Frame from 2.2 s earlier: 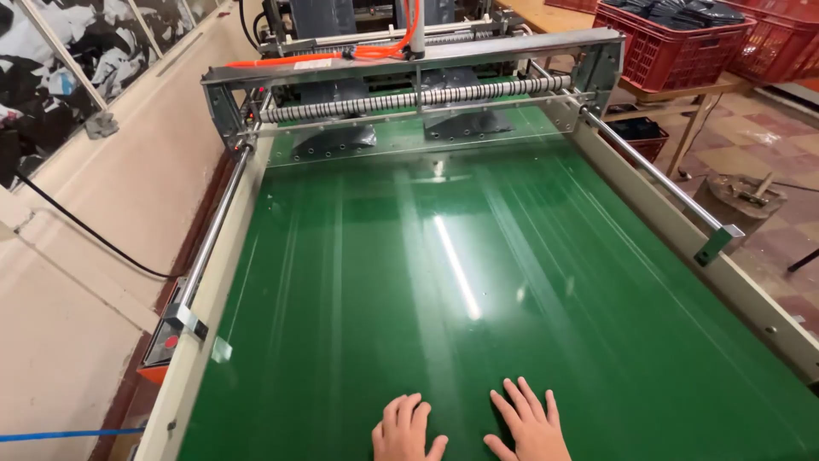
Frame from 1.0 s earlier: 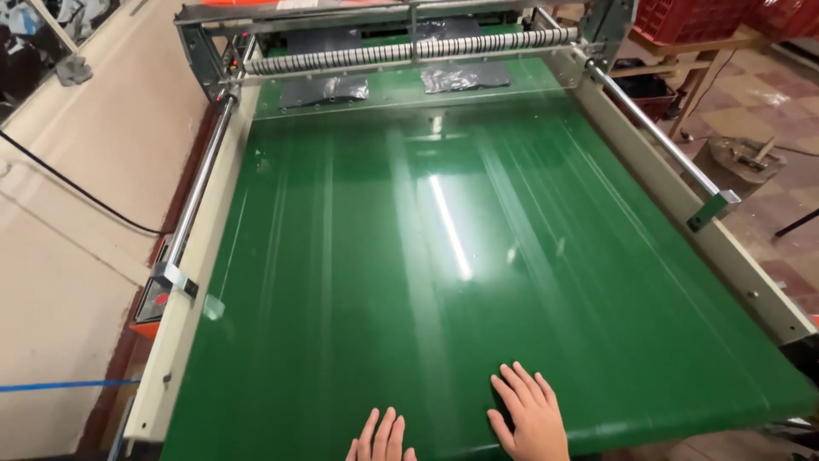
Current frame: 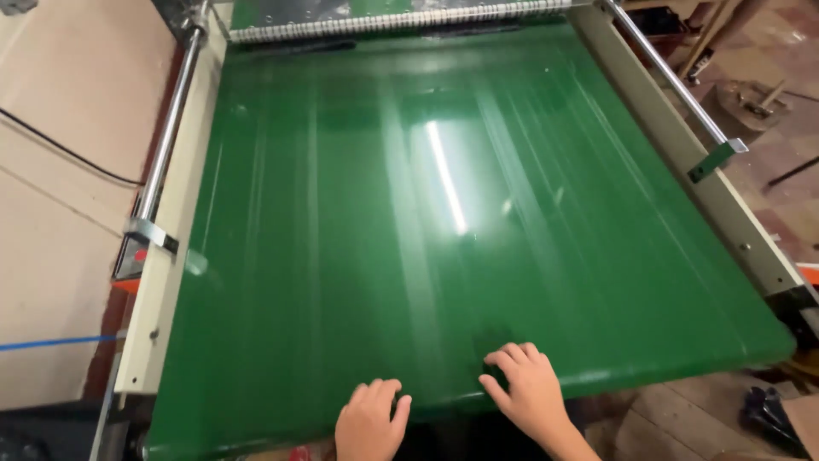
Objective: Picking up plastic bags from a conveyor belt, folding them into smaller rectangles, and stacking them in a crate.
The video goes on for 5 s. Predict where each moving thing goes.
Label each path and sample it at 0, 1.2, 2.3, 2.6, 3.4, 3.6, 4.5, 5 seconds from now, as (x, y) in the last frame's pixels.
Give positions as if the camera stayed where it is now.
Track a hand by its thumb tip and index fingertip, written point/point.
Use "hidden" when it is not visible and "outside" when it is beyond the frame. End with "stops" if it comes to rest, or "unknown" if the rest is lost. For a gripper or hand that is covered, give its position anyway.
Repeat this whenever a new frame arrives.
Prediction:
glossy black plastic bag: hidden (567, 207) (560, 207) (569, 205) (534, 257) (513, 260) (496, 245) (504, 266)
left hand: (404, 399)/(397, 391) (576, 256)/(562, 222) (641, 270)/(641, 246) (582, 340)/(573, 297) (466, 325)/(461, 324) (442, 221)/(428, 210) (472, 226)/(463, 209) (411, 211)/(451, 226)
right hand: (481, 377)/(488, 366) (658, 328)/(696, 315) (644, 285)/(665, 283) (660, 260)/(671, 254) (645, 349)/(622, 326) (584, 244)/(604, 234) (531, 210)/(545, 188) (560, 233)/(556, 228)

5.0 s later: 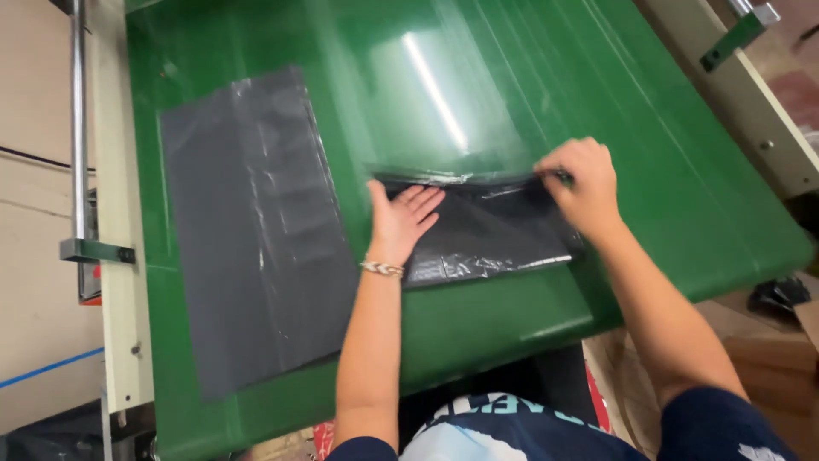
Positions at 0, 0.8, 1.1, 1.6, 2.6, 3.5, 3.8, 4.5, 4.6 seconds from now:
glossy black plastic bag: (484, 228) (480, 240) (471, 243) (509, 268) (532, 237) stops
dark grey plastic bag: (256, 230) (256, 230) (256, 230) (256, 230) (256, 230) (250, 234) (267, 245) (328, 262) (331, 264)
left hand: (372, 179)/(421, 186) (470, 245)/(456, 208) (435, 300)/(411, 245) (496, 288)/(492, 286) (389, 342)/(354, 312) (301, 343)/(277, 322) (225, 408)/(223, 397) (222, 253)/(215, 252) (227, 246)/(219, 243)
right hand: (545, 177)/(540, 173) (462, 245)/(466, 210) (526, 233)/(551, 188) (488, 330)/(483, 312) (416, 328)/(416, 312) (319, 304)/(310, 312) (336, 331)/(326, 330) (353, 220)/(346, 205) (349, 206)/(351, 193)

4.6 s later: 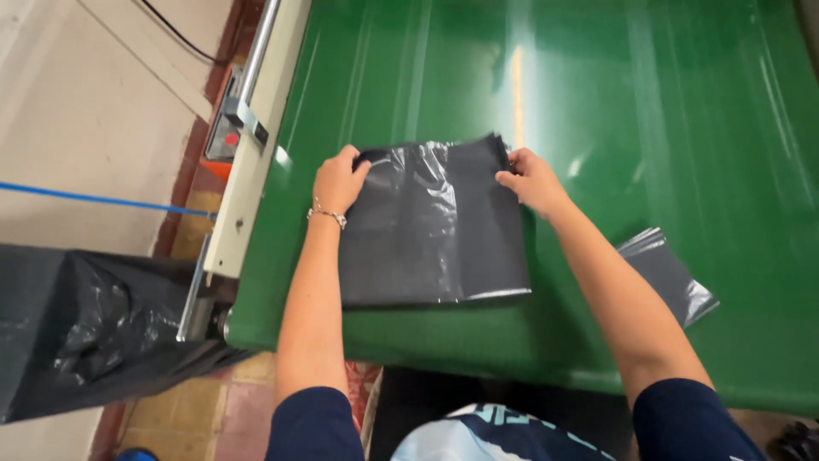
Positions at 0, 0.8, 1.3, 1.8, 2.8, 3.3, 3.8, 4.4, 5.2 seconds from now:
glossy black plastic bag: (668, 275) (668, 275) (668, 275) (668, 275) (668, 275) (668, 275) (694, 306) (736, 354) hidden
dark grey plastic bag: (433, 224) (437, 223) (431, 256) (434, 254) (487, 264) (603, 293) (641, 282) (691, 335) outside
left hand: (369, 165)/(360, 158) (400, 183)/(406, 193) (336, 227)/(342, 225) (376, 297)/(369, 303) (474, 235)/(453, 234) (584, 264)/(568, 259) (643, 250)/(620, 242) (740, 329)/(745, 323) (650, 424)/(647, 424)
right hand: (500, 177)/(505, 166) (474, 160)/(478, 143) (486, 282)/(487, 284) (445, 310)/(427, 276) (528, 281)/(504, 282) (645, 315)/(702, 294) (679, 308)/(745, 293) (804, 360)/(818, 310) outside

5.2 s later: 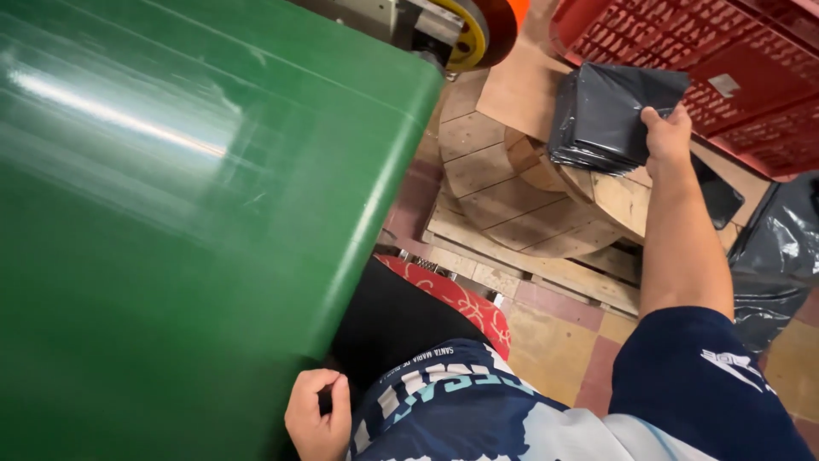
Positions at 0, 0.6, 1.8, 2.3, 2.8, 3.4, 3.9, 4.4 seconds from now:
dark grey plastic bag: (624, 110) (604, 110) hidden hidden hidden hidden hidden hidden
glossy black plastic bag: hidden hidden hidden outside outside outside (111, 202) (118, 176)
left hand: (338, 378)/(338, 378) (336, 378)/(340, 380) outside outside outside (290, 406)/(245, 393) (322, 373)/(261, 348) (292, 311)/(225, 306)
right hand: (647, 105)/(654, 98) (567, 107)/(587, 70) (336, 215)/(331, 197) (245, 333)/(227, 305) (265, 319)/(260, 302) (293, 212)/(297, 160) (288, 182)/(330, 139) (239, 143)/(242, 112)

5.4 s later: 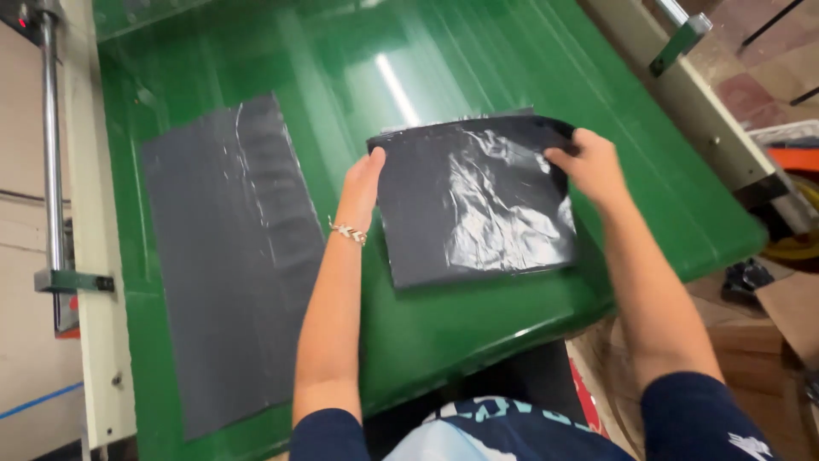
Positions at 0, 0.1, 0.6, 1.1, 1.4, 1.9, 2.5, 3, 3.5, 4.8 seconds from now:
glossy black plastic bag: (476, 199) (476, 193) (477, 190) (477, 191) (478, 188) (475, 219) (474, 223) (496, 236) (516, 236) (525, 221)
dark grey plastic bag: (233, 262) (233, 262) (233, 262) (233, 262) (233, 262) (233, 262) (233, 262) (233, 262) (233, 262) (205, 309)
left hand: (382, 149)/(382, 161) (393, 164)/(393, 178) (398, 173)/(389, 175) (482, 215)/(472, 188) (435, 177)/(447, 171) (384, 198)/(384, 197) (450, 258)/(420, 212) (465, 295)/(452, 294) (481, 222)/(462, 225) (326, 348)/(311, 344)
right hand: (548, 157)/(570, 159) (532, 143)/(545, 144) (538, 130)/(544, 128) (512, 135)/(519, 126) (520, 126)/(524, 119) (557, 241)/(548, 232) (507, 222)/(523, 178) (461, 304)/(454, 286) (535, 251)/(530, 248) (330, 327)/(280, 325)

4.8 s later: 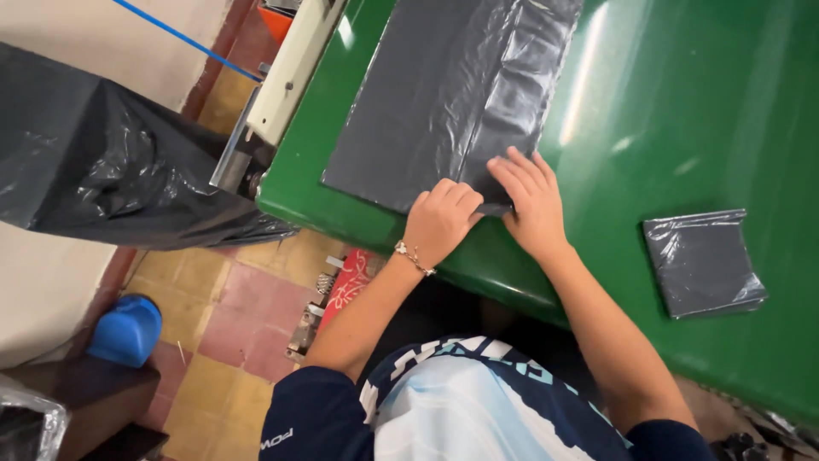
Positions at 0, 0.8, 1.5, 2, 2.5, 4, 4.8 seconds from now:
dark grey plastic bag: (454, 92) (505, 151) (506, 134) (511, 129) (505, 148) (545, 193) (628, 238)
left hand: (478, 214)/(476, 200) (406, 219)/(412, 216) (454, 50)/(440, 49) (464, 43)/(449, 4) (421, 38)/(466, 80) (515, 140)/(501, 177) (620, 227)/(613, 204)
right hand: (508, 201)/(490, 162) (577, 293)/(583, 283) (611, 107)/(612, 106) (586, 79)/(613, 54) (589, 107)/(592, 109) (573, 229)/(561, 231) (632, 263)/(683, 258)

